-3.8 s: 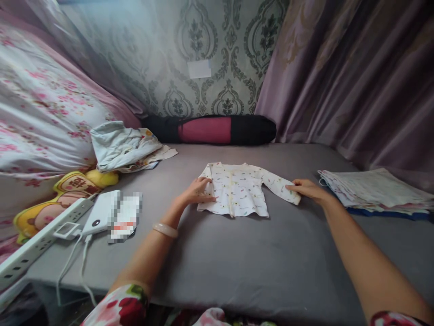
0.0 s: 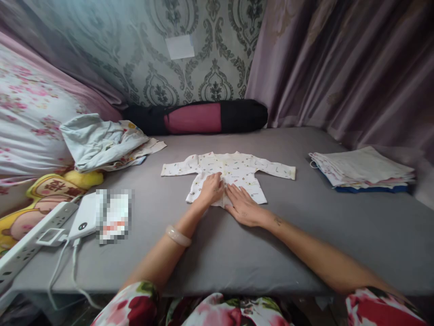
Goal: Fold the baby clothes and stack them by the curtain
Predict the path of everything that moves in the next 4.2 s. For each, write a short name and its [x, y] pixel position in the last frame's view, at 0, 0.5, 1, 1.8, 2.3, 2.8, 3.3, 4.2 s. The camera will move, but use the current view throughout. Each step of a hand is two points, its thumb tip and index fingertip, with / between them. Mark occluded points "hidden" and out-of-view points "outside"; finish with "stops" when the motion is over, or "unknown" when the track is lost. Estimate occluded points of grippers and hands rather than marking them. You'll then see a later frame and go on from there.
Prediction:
left hand: [220, 183]/[222, 175] [238, 176]/[233, 167] [238, 175]/[231, 167] [233, 171]/[225, 164] [229, 171]/[216, 164] [228, 171]/[219, 163] [234, 175]/[240, 171] [234, 175]/[239, 172]
right hand: [225, 207]/[223, 190] [243, 170]/[238, 167] [239, 152]/[236, 152] [220, 151]/[218, 151] [212, 151]/[212, 153] [241, 154]/[238, 151] [255, 166]/[249, 163] [291, 170]/[293, 169]

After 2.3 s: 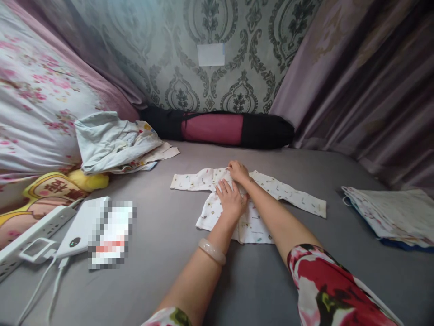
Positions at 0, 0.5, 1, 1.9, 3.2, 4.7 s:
left hand: [246, 194]/[232, 182] [246, 194]/[235, 182] [253, 201]/[259, 196] [253, 201]/[258, 197] [275, 197]/[273, 184] [239, 181]/[237, 178]
right hand: [228, 167]/[227, 168] [262, 176]/[258, 171] [276, 192]/[269, 187] [321, 205]/[322, 203] unknown

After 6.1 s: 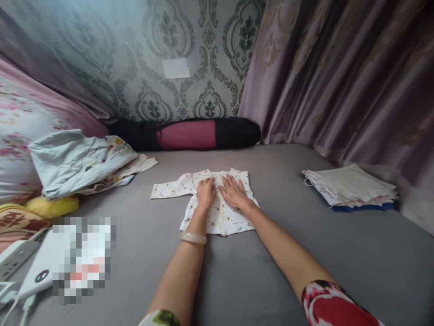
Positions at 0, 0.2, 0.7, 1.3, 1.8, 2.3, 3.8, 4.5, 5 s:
left hand: [212, 187]/[215, 179] [212, 187]/[216, 181] [212, 186]/[214, 180] [216, 189]/[222, 185] [213, 189]/[220, 186] [212, 187]/[217, 186] [191, 178]/[195, 176] [174, 181]/[175, 178] [163, 187]/[156, 188]
right hand: [220, 186]/[222, 178] [226, 184]/[231, 176] [235, 182]/[243, 174] [226, 181]/[229, 173] [229, 176]/[235, 170] [235, 178]/[241, 171] [211, 181]/[217, 173] [205, 182]/[211, 174] [199, 182]/[206, 172]

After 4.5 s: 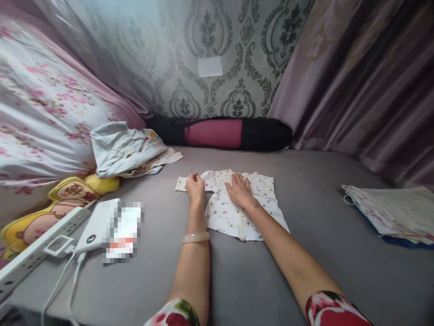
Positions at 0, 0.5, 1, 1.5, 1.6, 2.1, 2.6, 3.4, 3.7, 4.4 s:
left hand: [197, 177]/[198, 174] [187, 181]/[180, 181] [186, 185]/[181, 183] unknown
right hand: [227, 183]/[233, 175] [221, 181]/[228, 172] [220, 181]/[226, 173] [216, 184]/[219, 175] [214, 185]/[219, 175] [221, 178]/[226, 169] [256, 177]/[249, 181] [249, 182]/[247, 183] [250, 181]/[249, 178] [252, 187]/[255, 182]

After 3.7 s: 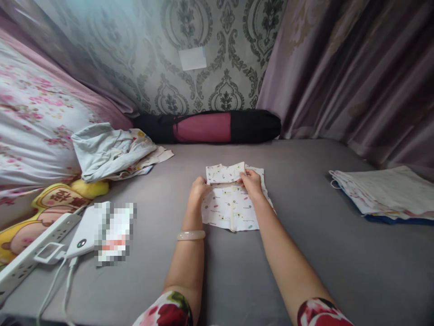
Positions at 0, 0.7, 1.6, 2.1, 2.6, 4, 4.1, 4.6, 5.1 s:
left hand: [210, 190]/[208, 186] [207, 192]/[202, 191] [226, 182]/[228, 174] [229, 177]/[230, 170] [227, 176]/[227, 170] [223, 178]/[221, 171] [226, 183]/[223, 173] [228, 206]/[226, 193] [227, 213]/[226, 198]
right hand: [241, 174]/[239, 171] [242, 179]/[246, 174] [230, 182]/[229, 173] [235, 178]/[236, 169] [236, 178]/[237, 170] [243, 180]/[247, 171] [240, 185]/[244, 175] [237, 205]/[236, 191] [248, 213]/[243, 199]

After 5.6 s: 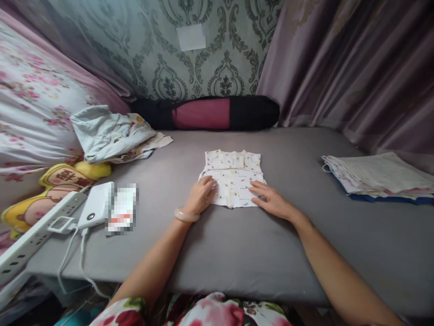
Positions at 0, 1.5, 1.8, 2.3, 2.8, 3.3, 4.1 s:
white patterned baby shirt: [233, 178] [234, 180] [233, 179] [234, 166] [234, 161] stops
left hand: [215, 188]/[217, 183] [208, 185]/[207, 181] [204, 193]/[209, 179] [204, 169]/[210, 164] [208, 161]/[211, 158] [210, 157]/[211, 154] [228, 164]/[231, 159]
right hand: [254, 198]/[248, 189] [267, 191]/[262, 187] [268, 194]/[262, 186] [264, 165]/[261, 165] [260, 163]/[259, 159] [258, 161]/[256, 157] [232, 163]/[229, 157]

